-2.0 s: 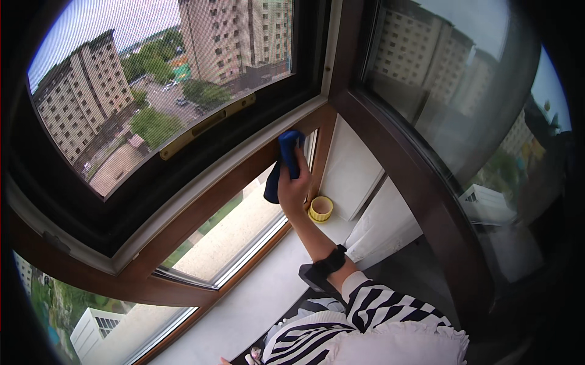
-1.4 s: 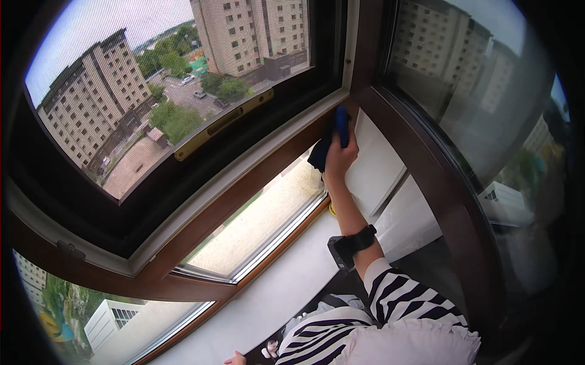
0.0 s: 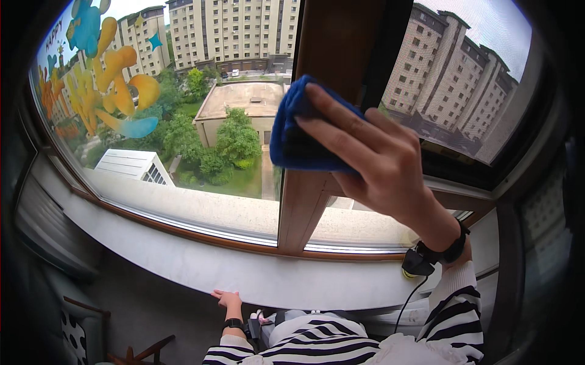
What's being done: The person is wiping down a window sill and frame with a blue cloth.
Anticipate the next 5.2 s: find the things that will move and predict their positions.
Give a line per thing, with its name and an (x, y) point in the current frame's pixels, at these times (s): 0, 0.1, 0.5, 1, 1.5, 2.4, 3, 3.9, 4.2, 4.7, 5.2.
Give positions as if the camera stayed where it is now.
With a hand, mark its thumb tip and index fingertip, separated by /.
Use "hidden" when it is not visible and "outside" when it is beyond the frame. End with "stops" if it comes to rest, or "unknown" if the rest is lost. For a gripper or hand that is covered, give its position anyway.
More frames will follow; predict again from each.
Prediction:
blue cloth: (311, 126) (372, 15) (312, 199) (326, 140) hidden (359, 38) (297, 212) (313, 236) (318, 217) (293, 271) (366, 264)
right hand: (331, 150)/(311, 126) (374, 39)/outside (328, 212)/(310, 198) (343, 156)/(328, 142) unknown

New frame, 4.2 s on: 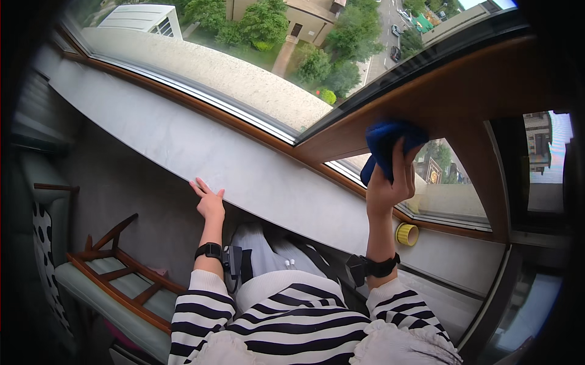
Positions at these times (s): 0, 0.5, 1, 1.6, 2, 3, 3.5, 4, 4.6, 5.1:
blue cloth: (388, 146) (295, 182) (368, 206) (342, 217) (372, 208) (353, 201) (384, 236) (316, 225) (320, 208) (386, 241)
left hand: (221, 190)/(195, 178) (222, 193)/(196, 180) (214, 191)/(191, 178) (210, 187)/(186, 175) (209, 186)/(186, 174) (200, 181)/(176, 170) (198, 187)/(175, 170) (197, 189)/(174, 172) (203, 191)/(180, 173) (204, 191)/(182, 173)
right hand: (386, 153)/(395, 136) (304, 193)/(299, 177) (371, 203)/(371, 202) (348, 212)/(344, 211) (378, 205)/(380, 204) (359, 199)/(358, 193) (377, 244)/(387, 238) (319, 237)/(315, 225) (321, 226)/(322, 212) (378, 246)/(388, 238)

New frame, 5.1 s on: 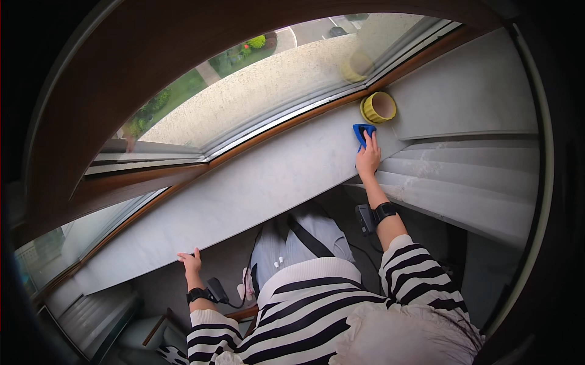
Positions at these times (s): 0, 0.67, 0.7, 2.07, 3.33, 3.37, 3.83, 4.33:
blue cloth: (364, 136) (370, 142) (360, 145) (313, 177) (411, 213) (415, 214) (467, 295) outside
left hand: (198, 249)/(178, 254) (197, 249)/(176, 252) (197, 249)/(176, 252) (208, 226)/(216, 208) (432, 197)/(433, 160) (435, 197)/(436, 160) (475, 302)/(500, 264) outside
right hand: (361, 148)/(362, 132) (370, 157)/(371, 141) (361, 160)/(361, 144) (312, 184)/(322, 144) (422, 332)/(427, 322) (426, 338)/(432, 328) outside outside/(460, 363)

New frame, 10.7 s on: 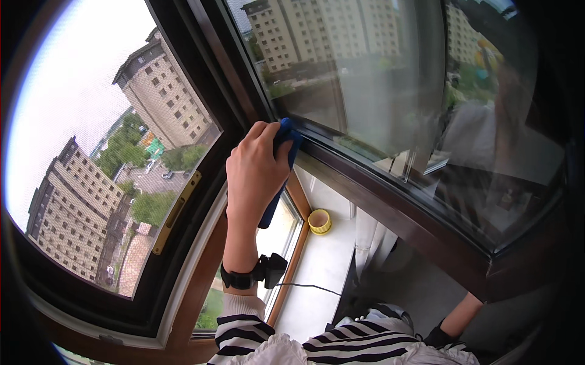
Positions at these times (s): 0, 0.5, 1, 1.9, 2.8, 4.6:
blue cloth: (284, 160) (338, 180) (318, 190) (424, 261) (437, 271) hidden
brown-framed window sash: hidden hidden (400, 106) (402, 88) (387, 90) (373, 57)
left hand: (286, 143)/(279, 130) (340, 173)/(334, 156) (327, 164)/(318, 153) (437, 236)/(431, 221) (436, 266)/(436, 256) unknown

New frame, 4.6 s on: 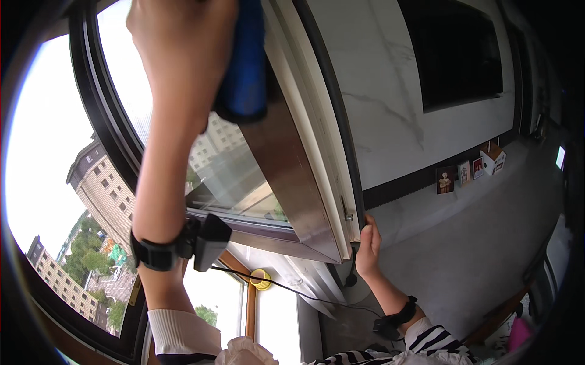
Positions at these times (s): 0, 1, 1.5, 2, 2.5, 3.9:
blue cloth: (243, 64) (346, 291) (390, 318) (418, 304) (420, 301) (334, 315)
brown-framed window sash: (233, 146) (237, 149) (248, 158) (248, 158) (234, 159) (125, 270)
left hand: outside (352, 293)/(334, 283) (390, 316)/(385, 299) (406, 272)/(393, 245) (380, 251)/(363, 229) outside
right hand: (367, 225)/(357, 213) (376, 221)/(364, 207) (386, 308)/(370, 288) (421, 293)/(408, 294) (437, 286)/(416, 292) (331, 308)/(324, 303)

